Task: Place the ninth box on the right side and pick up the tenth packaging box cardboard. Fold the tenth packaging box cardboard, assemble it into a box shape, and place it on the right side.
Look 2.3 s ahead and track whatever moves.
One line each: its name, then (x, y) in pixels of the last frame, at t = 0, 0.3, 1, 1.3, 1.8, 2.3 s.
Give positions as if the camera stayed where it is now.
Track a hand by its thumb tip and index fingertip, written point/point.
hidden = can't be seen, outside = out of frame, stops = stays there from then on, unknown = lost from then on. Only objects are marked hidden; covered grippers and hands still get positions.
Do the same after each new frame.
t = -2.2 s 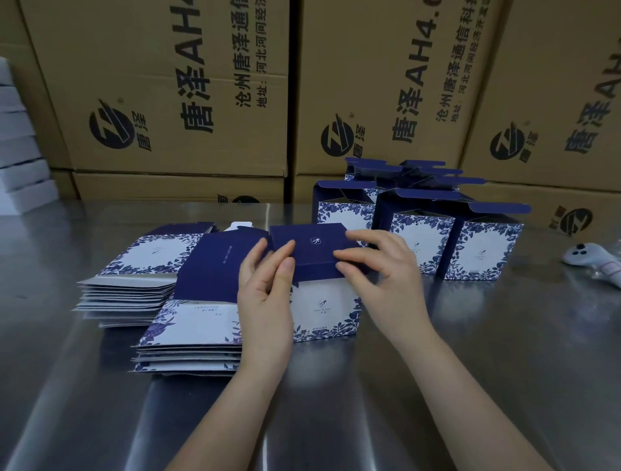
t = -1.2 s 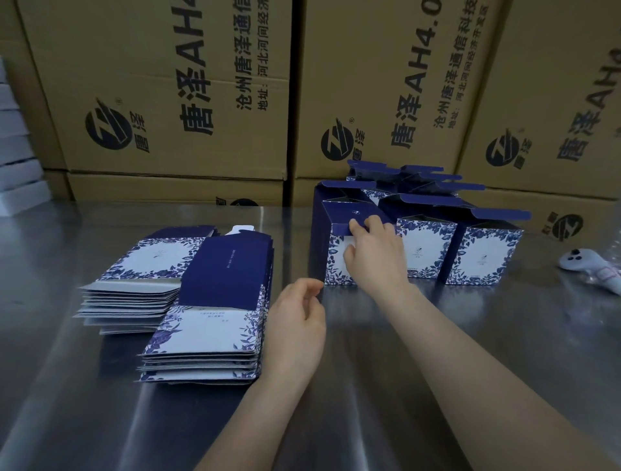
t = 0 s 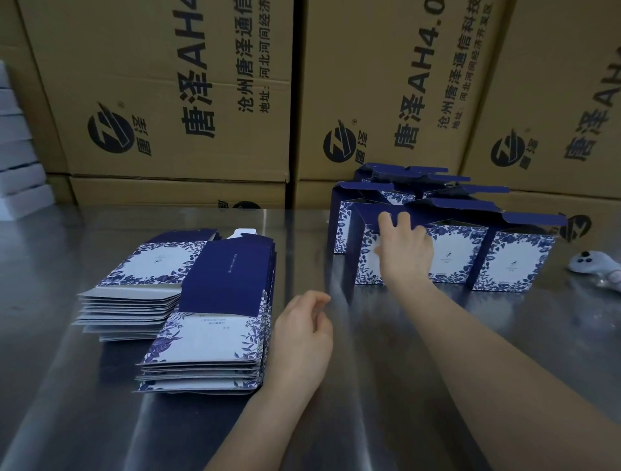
navy and white floral box: (381, 244) (406, 244) (423, 248) stops
navy and white floral box cardboard: (219, 304) (219, 304) (219, 304) (230, 292) (247, 297) (311, 306)
navy and white floral box: (452, 245) (478, 248) (489, 254) stops
navy and white floral box: (512, 253) (543, 259) (558, 263) stops
left hand: (317, 311)/(331, 296) (320, 311)/(334, 295) (269, 276)/(269, 248) (266, 307)/(242, 286) (278, 309)/(269, 295) (348, 307)/(339, 293)
right hand: (390, 251)/(391, 222) (417, 248)/(421, 223) (363, 273)/(362, 245) (319, 310)/(308, 318) (332, 305)/(317, 303) (336, 299)/(324, 276)

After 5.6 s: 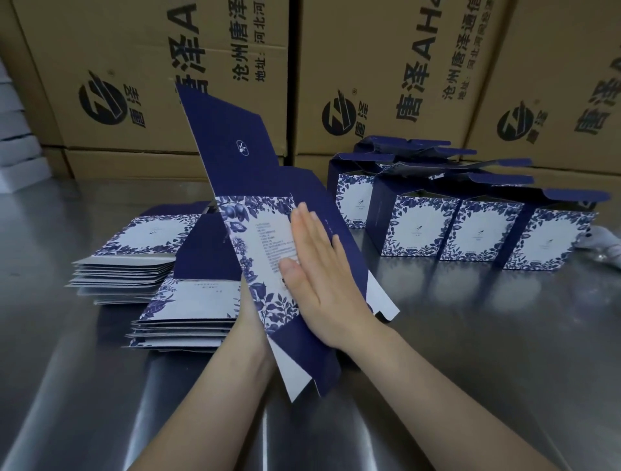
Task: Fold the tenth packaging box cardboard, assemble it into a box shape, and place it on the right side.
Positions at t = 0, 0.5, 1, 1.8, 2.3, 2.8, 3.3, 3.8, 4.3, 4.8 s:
navy and white floral box cardboard: (281, 248) (284, 245) (299, 221) (317, 208) (309, 210) (302, 214) (307, 213) (335, 207) (331, 208) (338, 209)
right hand: (287, 256)/(297, 208) (285, 258)/(297, 210) (365, 211)/(343, 192) (334, 244)/(342, 195) (355, 215)/(353, 182) (374, 204)/(333, 220) (386, 203)/(360, 195) (375, 207)/(392, 183) (374, 209)/(380, 211) (371, 214)/(388, 204)

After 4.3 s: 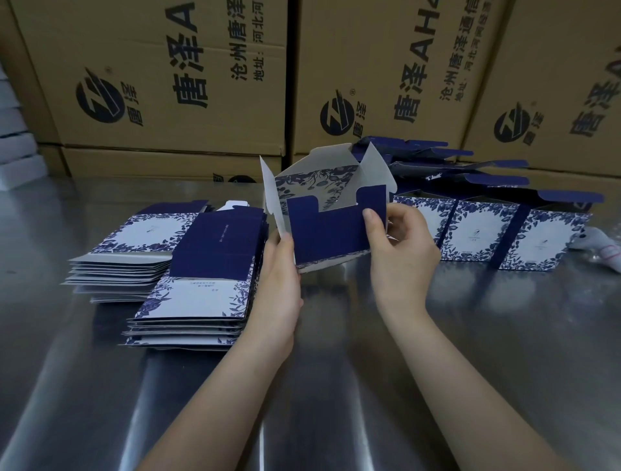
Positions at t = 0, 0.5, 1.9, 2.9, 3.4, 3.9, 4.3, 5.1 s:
navy and white floral box cardboard: (328, 208) (335, 208) (341, 230) (335, 231) (335, 233) (331, 236) (329, 236) (331, 243)
left hand: (285, 227)/(301, 220) (292, 234)/(293, 217) (312, 260)/(315, 203) (294, 223)/(310, 203) (284, 217)/(292, 187) (277, 218)/(272, 183) (275, 215)/(270, 189) (279, 218)/(282, 187)
right hand: (371, 209)/(377, 211) (367, 213)/(385, 204) (368, 213)/(401, 164) (369, 203)/(373, 168) (374, 199)/(373, 169) (367, 203)/(371, 173) (366, 199)/(367, 173) (365, 203)/(356, 192)

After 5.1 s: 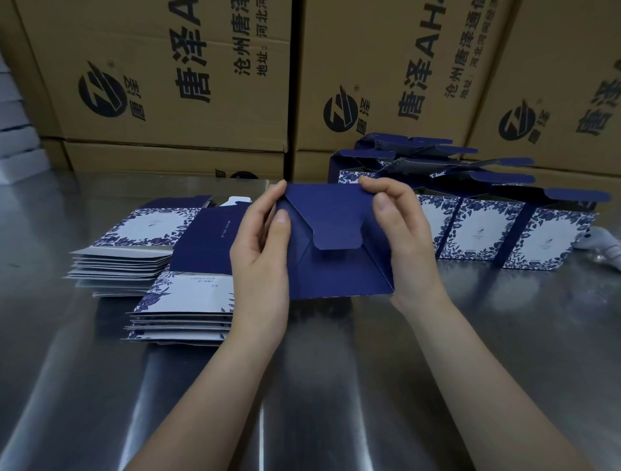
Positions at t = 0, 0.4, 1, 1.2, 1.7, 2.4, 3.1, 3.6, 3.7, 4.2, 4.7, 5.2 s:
navy and white floral box cardboard: (335, 239) (329, 237) (329, 239) (328, 241) (328, 242) (335, 246) (329, 243) (338, 244) (339, 239) (330, 204) (309, 215) (326, 211)
left hand: (283, 213)/(286, 181) (309, 225)/(283, 177) (318, 244)/(277, 171) (317, 244)/(277, 173) (318, 246)/(275, 174) (332, 262)/(283, 173) (318, 240)/(274, 180) (293, 229)/(317, 196) (294, 226)/(313, 193) (264, 205)/(270, 200) (257, 227)/(277, 220) (281, 238)/(281, 220)
right hand: (370, 199)/(361, 188) (335, 230)/(368, 165) (327, 242)/(360, 181) (326, 243)/(360, 187) (329, 240)/(359, 181) (333, 243)/(353, 198) (331, 226)/(346, 181) (308, 238)/(361, 187) (321, 229)/(368, 189) (407, 197)/(373, 190) (373, 229)/(359, 222) (325, 246)/(297, 233)

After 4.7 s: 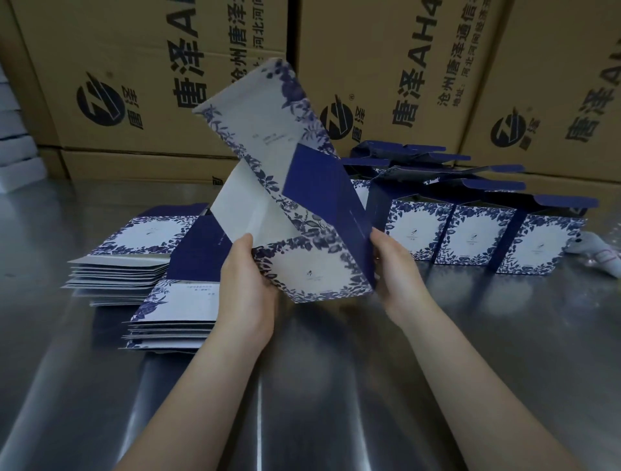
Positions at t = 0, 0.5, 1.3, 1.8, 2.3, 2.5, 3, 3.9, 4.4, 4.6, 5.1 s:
navy and white floral box cardboard: (306, 223) (321, 219) (331, 217) (330, 218) (330, 220) (326, 221) (321, 223) (321, 226) (322, 230) (324, 229) (323, 234)
left hand: (254, 236)/(273, 228) (278, 246)/(278, 229) (292, 267)/(281, 229) (285, 271)/(283, 237) (282, 269)/(283, 244) (279, 270)/(278, 243) (275, 267)/(273, 240) (281, 268)/(274, 236) stops
right hand: (368, 236)/(354, 229) (320, 254)/(293, 242) (302, 250)/(304, 258) (298, 269)/(303, 271) (292, 257)/(303, 242) (291, 246)/(288, 253) (300, 246)/(305, 262) (300, 254)/(303, 270) (288, 264)/(287, 280) (287, 263)/(291, 278) (285, 260)/(287, 272)

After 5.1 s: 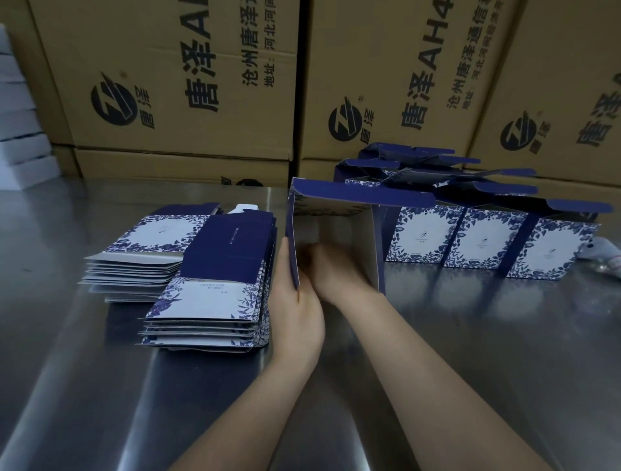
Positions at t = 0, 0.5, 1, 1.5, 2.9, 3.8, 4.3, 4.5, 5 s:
navy and white floral box cardboard: (335, 235) (335, 229) (326, 226) (342, 244) (344, 286) (338, 287) (338, 285) (337, 286) (339, 290)
left hand: (294, 270)/(288, 236) (293, 267)/(285, 231) (288, 261)/(281, 226) (305, 242)/(293, 197) (311, 238)/(316, 242) (297, 247)/(306, 232) (290, 223)/(290, 203) (292, 234)/(279, 199) (286, 230)/(303, 213)
right hand: (296, 260)/(297, 273) (303, 245)/(302, 254) (392, 203)/(359, 201) (379, 215)/(385, 187) (370, 238)/(358, 226) (366, 248)/(357, 234) (368, 236)/(368, 219) (372, 235)/(389, 199) (372, 238)/(366, 222)

